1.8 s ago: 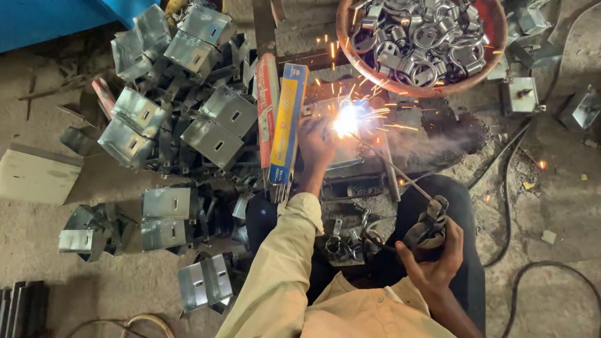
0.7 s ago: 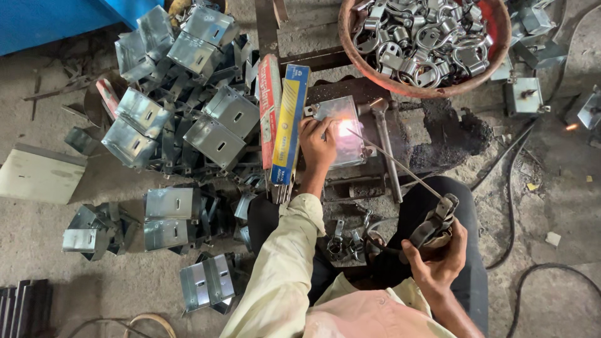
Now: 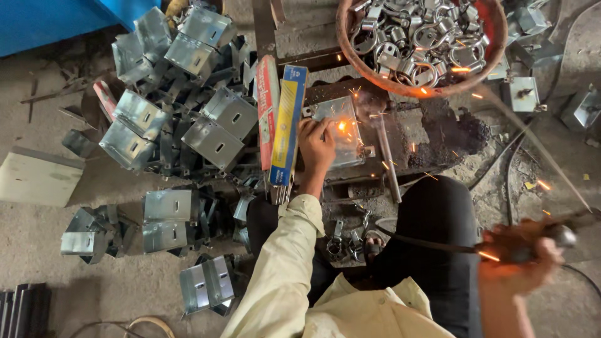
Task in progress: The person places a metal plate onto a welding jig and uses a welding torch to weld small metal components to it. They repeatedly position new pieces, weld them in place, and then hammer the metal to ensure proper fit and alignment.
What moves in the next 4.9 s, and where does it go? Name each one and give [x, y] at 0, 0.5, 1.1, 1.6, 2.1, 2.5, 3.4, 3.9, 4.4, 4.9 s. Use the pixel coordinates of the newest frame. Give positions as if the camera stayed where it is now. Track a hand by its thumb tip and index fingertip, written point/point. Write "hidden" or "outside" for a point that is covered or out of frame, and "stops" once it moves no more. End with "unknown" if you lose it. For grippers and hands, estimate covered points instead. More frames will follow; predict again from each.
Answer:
welding electrode holder with rod: [531, 241] [498, 266] [508, 261] [519, 271] [537, 287] [537, 287] [537, 287] [523, 265] [523, 255] [523, 221]
slotted galvanized metal tray plate: [336, 132] [338, 133] [341, 134] [352, 127] [340, 127] [335, 137] [374, 173] [357, 133] stops
left hand: [329, 125]/[331, 120] [331, 124]/[332, 119] [365, 164]/[315, 152] [346, 162]/[328, 149] [366, 153]/[305, 141] [303, 156]/[332, 148] [336, 201]/[373, 192] [331, 163]/[312, 111] [315, 150]/[307, 127] [358, 305]/[354, 286]
right hand: [533, 239]/[536, 226] [507, 258]/[483, 249] [512, 243]/[517, 249] [503, 230]/[506, 224] [403, 248]/[403, 237] [396, 240]/[397, 222] [366, 222]/[362, 190] [536, 252]/[534, 272] [541, 239]/[511, 230] [479, 221]/[536, 203]

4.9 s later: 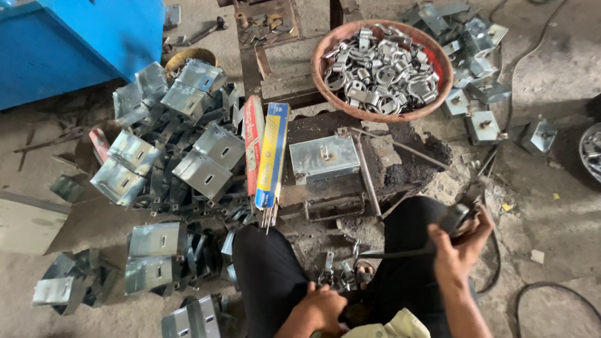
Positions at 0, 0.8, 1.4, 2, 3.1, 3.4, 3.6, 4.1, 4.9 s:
welding electrode holder with rod: [460, 214] [425, 223] [425, 218] [430, 213] [433, 208] [441, 206] [448, 204] [301, 260] [276, 255]
left hand: [341, 330]/[337, 312] outside/[348, 336] [345, 292]/[350, 277] [326, 249]/[325, 243] [332, 253]/[331, 247] [347, 255]/[344, 249] [355, 258]/[352, 251] [355, 257]/[356, 243] [342, 246]/[340, 229]
right hand: [434, 225]/[476, 206] [396, 239]/[443, 217] [402, 238]/[443, 214] [403, 234]/[447, 208] [413, 230]/[443, 206] [423, 224]/[450, 202] [438, 222]/[460, 198] [313, 289]/[313, 261] [304, 282]/[293, 253]

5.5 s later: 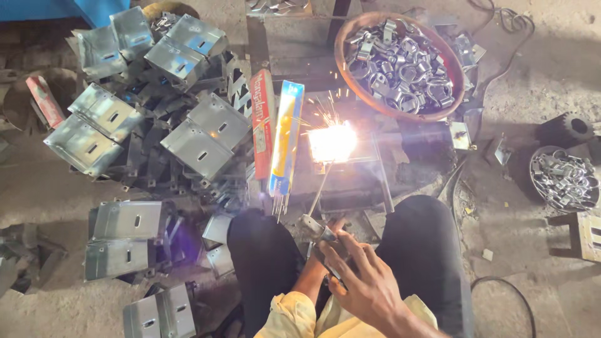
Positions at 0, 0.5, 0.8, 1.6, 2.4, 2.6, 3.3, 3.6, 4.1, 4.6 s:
welding electrode holder with rod: [329, 246] [323, 247] [319, 248] [449, 239] [465, 272] [460, 259] stops
slotted galvanized metal tray plate: [344, 146] [344, 146] [344, 146] [344, 146] [346, 152] [346, 159] [457, 15] [521, 4] hidden hidden
left hand: [354, 241]/[351, 222] [355, 241]/[351, 223] [355, 241]/[351, 224] [353, 242]/[347, 227] [314, 182]/[310, 130] [319, 193]/[303, 146] [425, 68]/[397, 65] [348, 137]/[344, 124] [169, 291]/[155, 296] [184, 231]/[169, 223]
right hand: [332, 277]/[324, 243] [331, 280]/[317, 243] [329, 282]/[314, 242] [410, 243]/[449, 236] [461, 261]/[449, 268] [474, 246]/[468, 243] [472, 237]/[462, 231] [485, 237]/[476, 229] [321, 263]/[308, 246] [300, 316]/[285, 291]

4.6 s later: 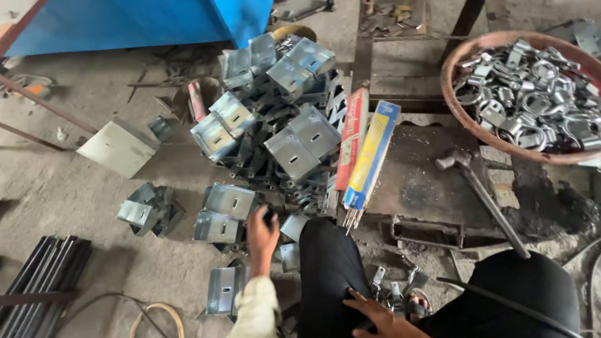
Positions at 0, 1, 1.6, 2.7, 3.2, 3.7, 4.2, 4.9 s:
slotted galvanized metal tray plate: [292, 155] [355, 162] [438, 193] [447, 226] [438, 223] [439, 224] [436, 220] [421, 181]
steel ring handle with clip: hidden hidden hidden [501, 243] [445, 214] [431, 217] [432, 228] hidden
metal-handled hammer: [486, 200] [486, 200] [486, 200] [486, 200] [486, 200] [486, 200] [483, 188] [495, 257]
left hand: [275, 216]/[265, 206] [336, 161]/[334, 164] [401, 220]/[410, 206] [414, 210]/[414, 215] [414, 235]/[404, 204] [436, 226]/[439, 189] [439, 264]/[443, 241] [439, 148]/[416, 156]
right hand: [356, 329]/[348, 300] [402, 286]/[393, 272] [575, 194]/[576, 183] [520, 242]/[515, 234] [461, 194]/[455, 190] [436, 216]/[431, 213] [505, 222]/[524, 212] [473, 287]/[481, 258]

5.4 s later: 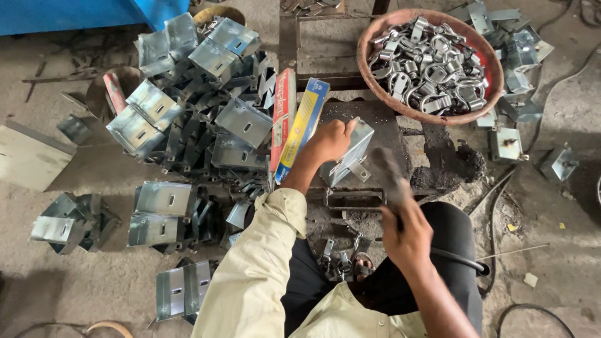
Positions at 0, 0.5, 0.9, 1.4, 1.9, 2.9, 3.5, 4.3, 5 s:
welding electrode holder with rod: [482, 284] [482, 284] [482, 284] [482, 284] [482, 284] [546, 231] [462, 232] [446, 232] [440, 232]
slotted galvanized metal tray plate: [347, 153] [348, 150] [344, 150] [360, 141] [357, 153] [353, 150] stops
metal-handled hammer: [394, 188] [379, 178] [398, 192] [412, 172] [402, 171] stops
left hand: [354, 120]/[344, 146] [357, 120]/[345, 145] [345, 116]/[342, 132] [345, 174]/[333, 186] [356, 145]/[360, 137] [349, 139]/[349, 133] stops
right hand: [386, 205]/[396, 183] [378, 193]/[386, 167] [390, 187]/[395, 165] [401, 162]/[398, 159] [514, 263]/[510, 283] [560, 244]/[542, 223] [423, 245]/[472, 227] [410, 251]/[453, 226] [408, 251]/[450, 226]

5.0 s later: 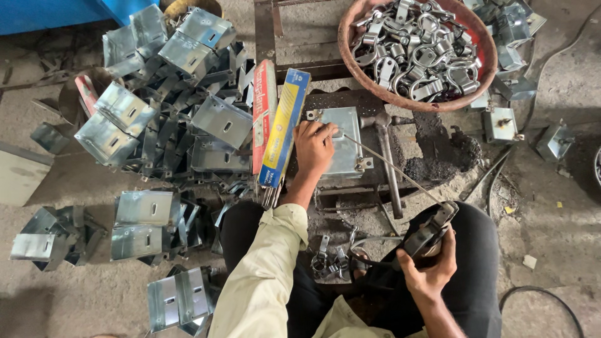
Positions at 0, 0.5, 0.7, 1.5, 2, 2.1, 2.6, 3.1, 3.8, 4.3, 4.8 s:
welding electrode holder with rod: [429, 233] [431, 232] [431, 230] [428, 227] [426, 225] [426, 225] [422, 225] [540, 250] [540, 302] stops
slotted galvanized metal tray plate: [338, 142] [339, 142] [339, 142] [338, 140] [338, 141] [338, 141] [336, 141] [338, 138] [344, 130] [338, 139] [356, 185]
left hand: [333, 131]/[335, 129] [330, 131]/[333, 127] [330, 131]/[334, 126] [331, 131]/[335, 125] [329, 131]/[335, 127] [328, 130]/[335, 127] [327, 131]/[335, 125] [329, 130]/[335, 126] [372, 166]/[318, 147] [332, 158]/[324, 158] [313, 216]/[346, 203]
right hand: [399, 249]/[442, 219] [403, 247]/[437, 220] [400, 246]/[443, 218] [399, 244]/[440, 216] [397, 244]/[432, 217] [396, 242]/[433, 215] [395, 243]/[430, 215] [575, 264]/[542, 243] [513, 244]/[518, 247] [423, 238]/[418, 230] [341, 246]/[347, 215]

